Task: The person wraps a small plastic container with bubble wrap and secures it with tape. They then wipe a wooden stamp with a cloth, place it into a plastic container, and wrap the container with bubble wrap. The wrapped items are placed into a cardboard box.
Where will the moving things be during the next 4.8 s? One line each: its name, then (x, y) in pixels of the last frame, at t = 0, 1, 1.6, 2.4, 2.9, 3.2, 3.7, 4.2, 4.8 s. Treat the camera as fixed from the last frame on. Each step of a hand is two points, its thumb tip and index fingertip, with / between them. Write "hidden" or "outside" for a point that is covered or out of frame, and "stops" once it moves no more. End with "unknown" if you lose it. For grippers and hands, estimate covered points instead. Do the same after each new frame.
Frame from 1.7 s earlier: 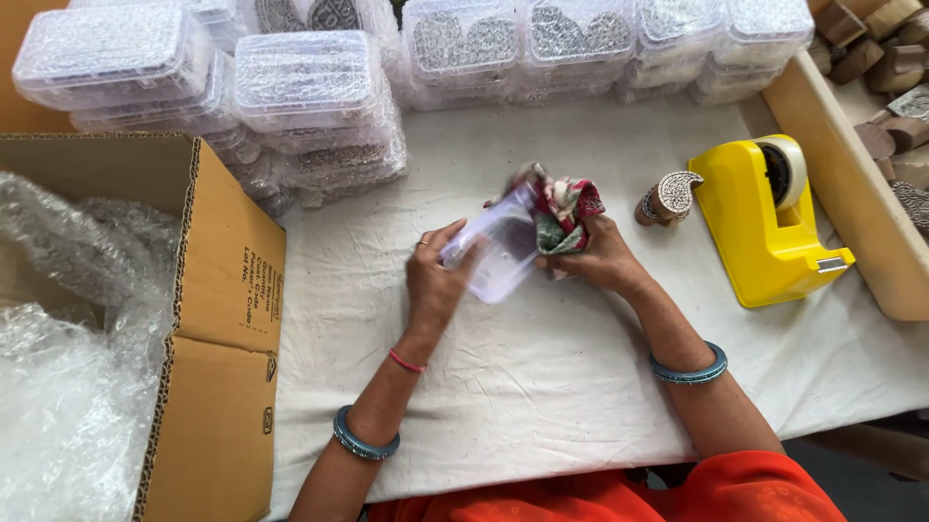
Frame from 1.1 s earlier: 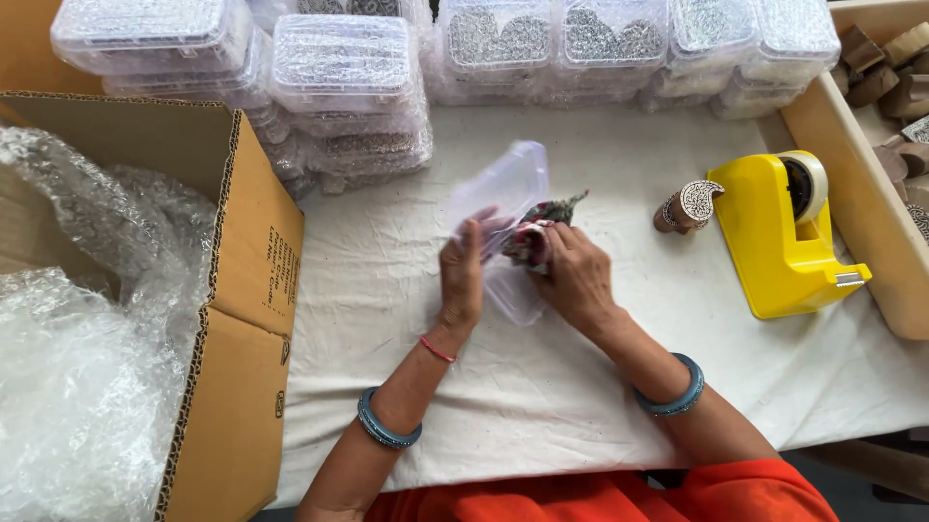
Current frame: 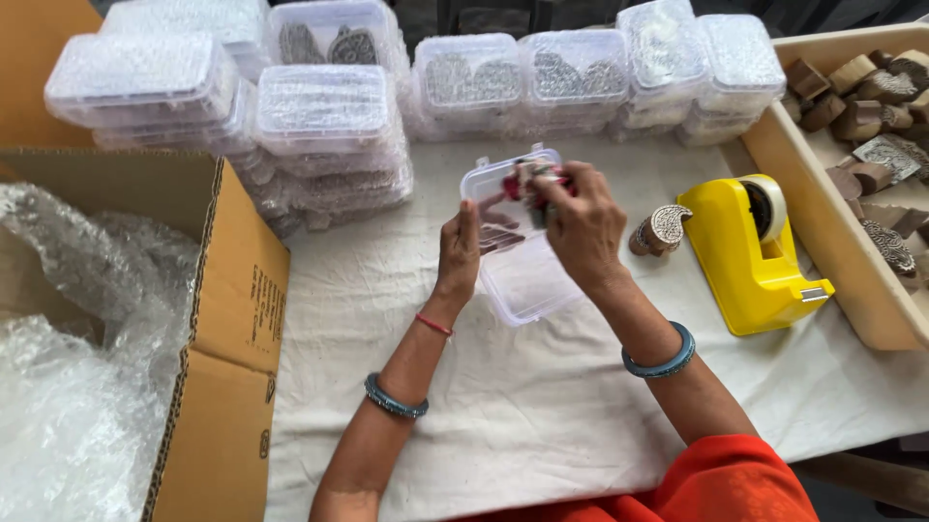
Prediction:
clear plastic hinged container: (520, 241) (494, 227) (496, 226) (531, 215) (516, 207) (497, 211) (500, 208) (504, 208) (513, 223)
red and green patterned cloth: (534, 186) (527, 227) (495, 268) (546, 242) (512, 268) (503, 263) (521, 255) (489, 297) (520, 250)
left hand: (468, 201)/(505, 201) (466, 207)/(489, 197) (456, 209)/(481, 199) (513, 213)/(515, 213) (492, 218)/(508, 210) (469, 199)/(492, 207) (466, 205)/(492, 207) (458, 197)/(489, 189) (445, 203)/(471, 212)
right hand: (553, 207)/(535, 182) (553, 251)/(540, 240) (520, 298)/(508, 287) (539, 275)/(524, 254) (512, 306)/(503, 282) (515, 291)/(492, 270) (531, 278)/(526, 243) (508, 317)/(482, 282) (560, 229)/(530, 218)

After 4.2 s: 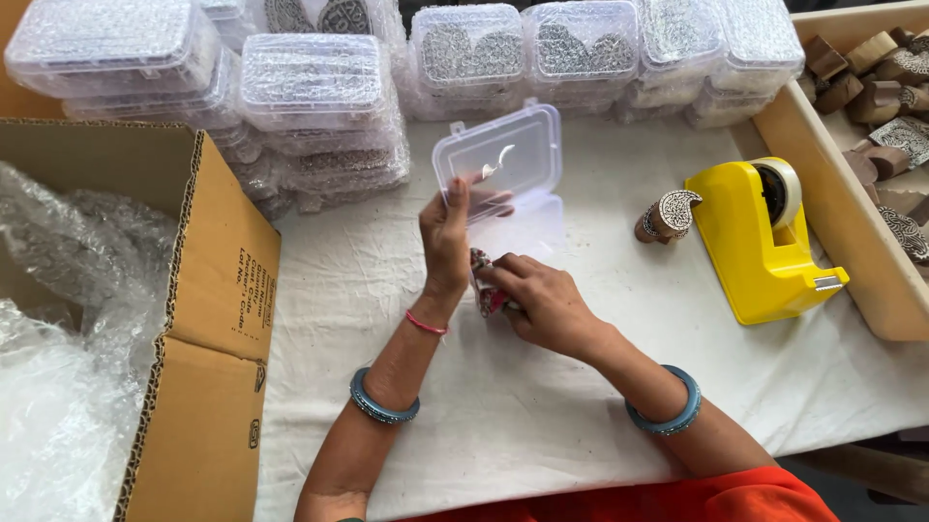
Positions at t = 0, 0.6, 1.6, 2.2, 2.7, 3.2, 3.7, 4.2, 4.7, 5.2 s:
clear plastic hinged container: (505, 196) (514, 211) (469, 179) (481, 197) (509, 221) (549, 299) (512, 223) (525, 282) (520, 263) (518, 233)
red and green patterned cloth: (489, 287) (521, 241) (523, 281) (571, 217) (579, 242) (550, 307) (573, 254) (525, 237) (544, 239) (506, 290)
left hand: (457, 185)/(490, 177) (444, 191)/(471, 200) (405, 184)/(431, 189) (417, 195)/(441, 198) (450, 196)/(474, 213) (520, 234)/(540, 210) (459, 194)/(484, 182) (494, 221)/(511, 226) (504, 223)/(514, 203) (488, 214)/(505, 201)
right hand: (509, 307)/(482, 272) (562, 217)/(531, 207) (546, 248)/(520, 249) (577, 225)/(582, 210) (591, 200)/(558, 203) (541, 267)/(514, 259) (565, 223)/(553, 220) (518, 247)/(518, 215) (544, 229)/(552, 209) (511, 273)/(505, 258)

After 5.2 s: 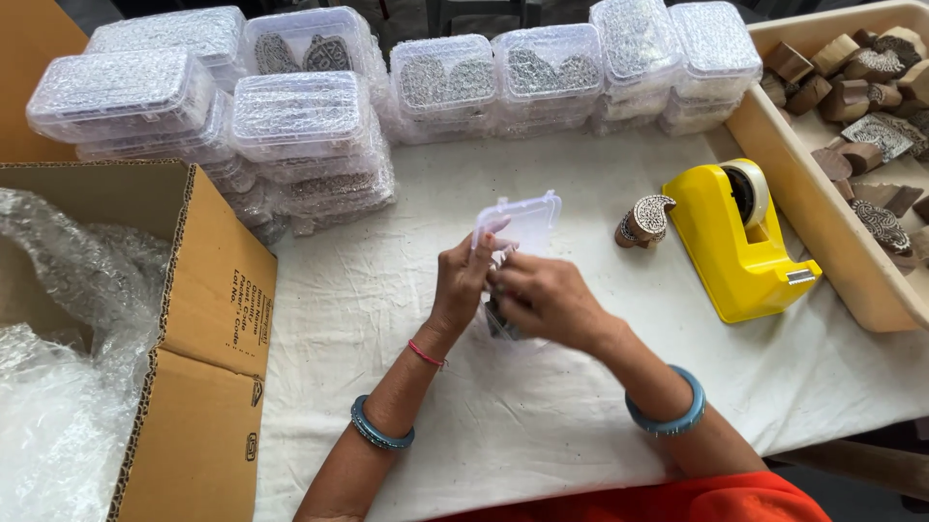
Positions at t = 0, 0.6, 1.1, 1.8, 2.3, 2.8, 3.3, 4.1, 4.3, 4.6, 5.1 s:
clear plastic hinged container: (517, 249) (490, 210) (504, 229) (521, 221) (525, 213) (515, 226) stops
red and green patterned cloth: (501, 302) (489, 279) (638, 317) (647, 310) stops
white paisley wooden stamp: (649, 215) (649, 215) (649, 215) (649, 215) (649, 215) (649, 215) (665, 215) (500, 244) (490, 255) (495, 255) (496, 249)
left hand: (485, 233)/(502, 219) (446, 214)/(451, 198) (439, 199)/(459, 200) (504, 228)/(471, 190) (440, 262)/(439, 231) (502, 292)/(488, 245) (499, 291)/(488, 246) (496, 288)/(481, 230) stops
right hand: (510, 288)/(503, 274) (493, 297)/(480, 278) (632, 309)/(635, 285) (559, 283)/(557, 272) (562, 282)/(561, 274) (564, 286)/(554, 264) (667, 241)/(676, 187) (517, 266)/(499, 216) (506, 275)/(488, 231) (513, 266)/(513, 232) (525, 254)/(521, 229)

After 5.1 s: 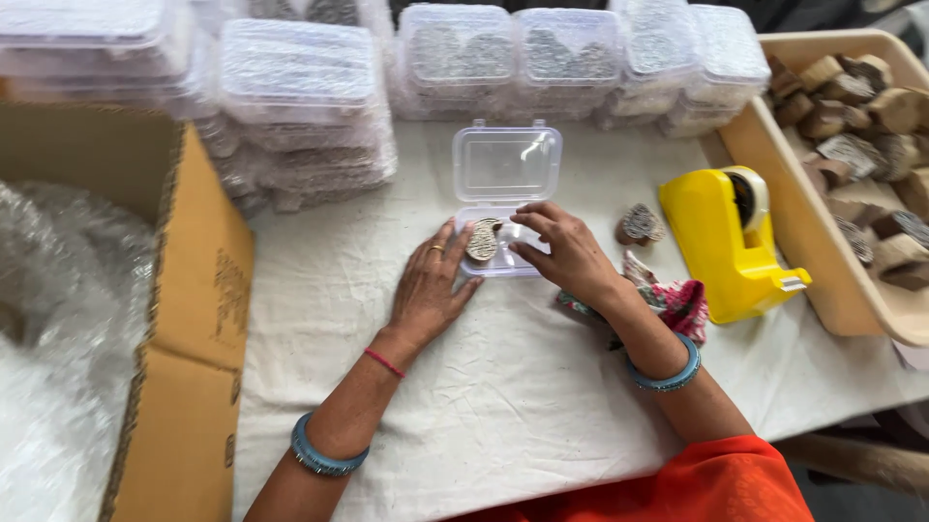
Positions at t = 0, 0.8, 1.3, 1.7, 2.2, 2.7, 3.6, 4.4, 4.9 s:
clear plastic hinged container: (505, 210) (505, 210) (505, 210) (505, 210) (505, 210) (505, 210) (505, 210) (513, 238) (512, 241)
dark leaf-pattern wooden stamp: (639, 225) (626, 218) (523, 244) (526, 245) (529, 243) (528, 241) (538, 234) stops
left hand: (479, 281)/(469, 224) (479, 281)/(464, 221) (482, 283)/(466, 221) (492, 270)/(468, 224) (493, 267)/(469, 233) (494, 267)/(470, 233) (488, 285)/(449, 200) (494, 288)/(448, 197) (500, 302)/(474, 225)
right hand: (515, 248)/(512, 221) (619, 241)/(616, 200) (526, 263)/(520, 224) (532, 266)/(535, 233) (533, 264)/(534, 235) (532, 264)/(536, 235) (593, 189)/(578, 169) (582, 204)/(563, 204) (547, 245)/(541, 222)

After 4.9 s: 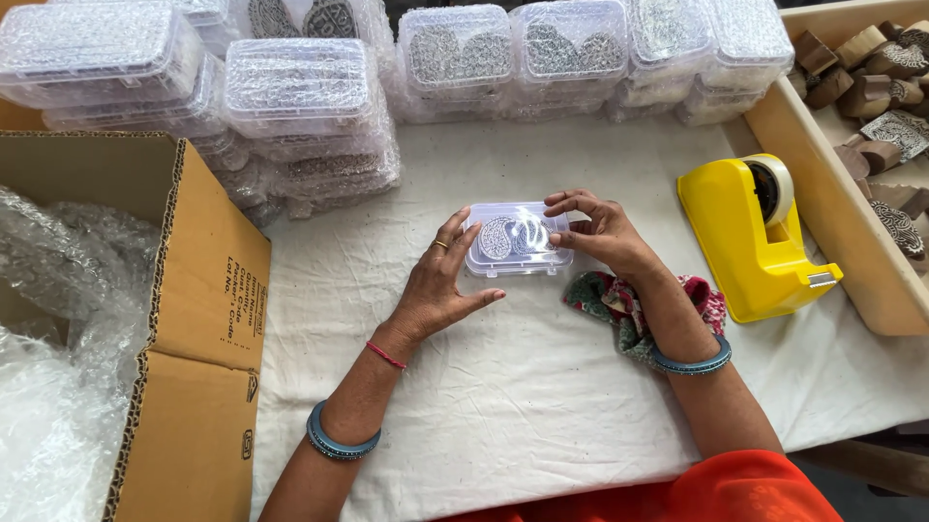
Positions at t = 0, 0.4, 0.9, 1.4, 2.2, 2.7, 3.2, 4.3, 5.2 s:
clear plastic hinged container: (517, 238) (517, 238) (518, 238) (515, 237) (515, 234) (521, 228) (528, 214) (509, 202) (509, 202)
bubble wrap sheet: (51, 428) (51, 428) (51, 428) (51, 428) (51, 428) (51, 428) (51, 428) outside outside
left hand: (507, 299)/(478, 223) (501, 292)/(478, 225) (499, 279)/(479, 225) (494, 286)/(478, 227) (486, 280)/(474, 232) (531, 359)/(561, 346) unknown
right hand: (552, 240)/(548, 217) (547, 241)/(544, 220) (552, 276)/(537, 209) (549, 282)/(533, 211) (544, 281)/(537, 208) (546, 272)/(550, 192) (555, 247)/(565, 191) (531, 246)/(537, 193) (410, 280)/(395, 202)

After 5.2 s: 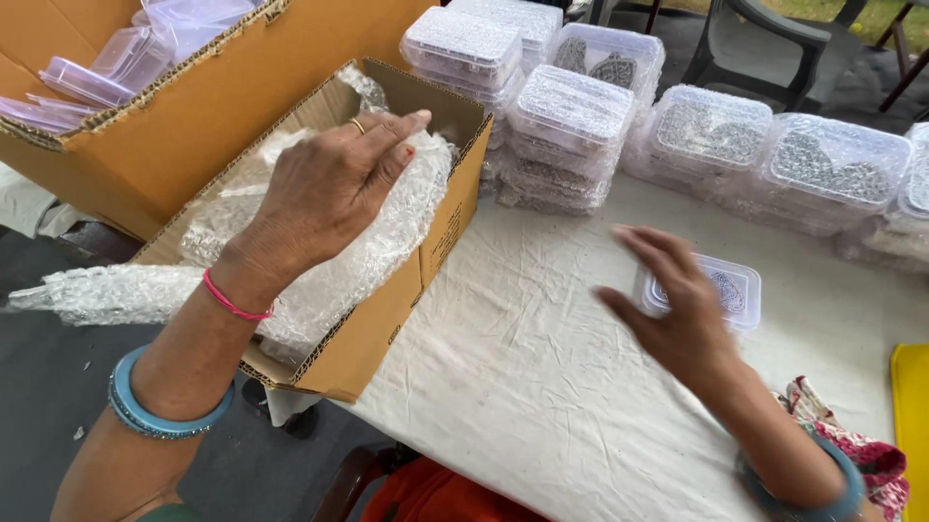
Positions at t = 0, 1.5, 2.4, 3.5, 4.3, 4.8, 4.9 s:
bubble wrap sheet: (348, 246) (501, 211) (513, 253) (614, 356) (607, 334) (625, 315) (627, 314)
left hand: (410, 152)/(422, 115) (339, 256)/(337, 254) (411, 265)/(425, 243) (367, 233)/(363, 211) (611, 299)/(611, 262) (615, 272)/(616, 241) (591, 258)/(590, 223)
right hand: (597, 300)/(619, 236) (675, 159)/(667, 155) (632, 221)/(631, 213) (693, 300)/(680, 298) (758, 329)/(726, 311) (716, 341)/(706, 334) (774, 338)/(765, 331)

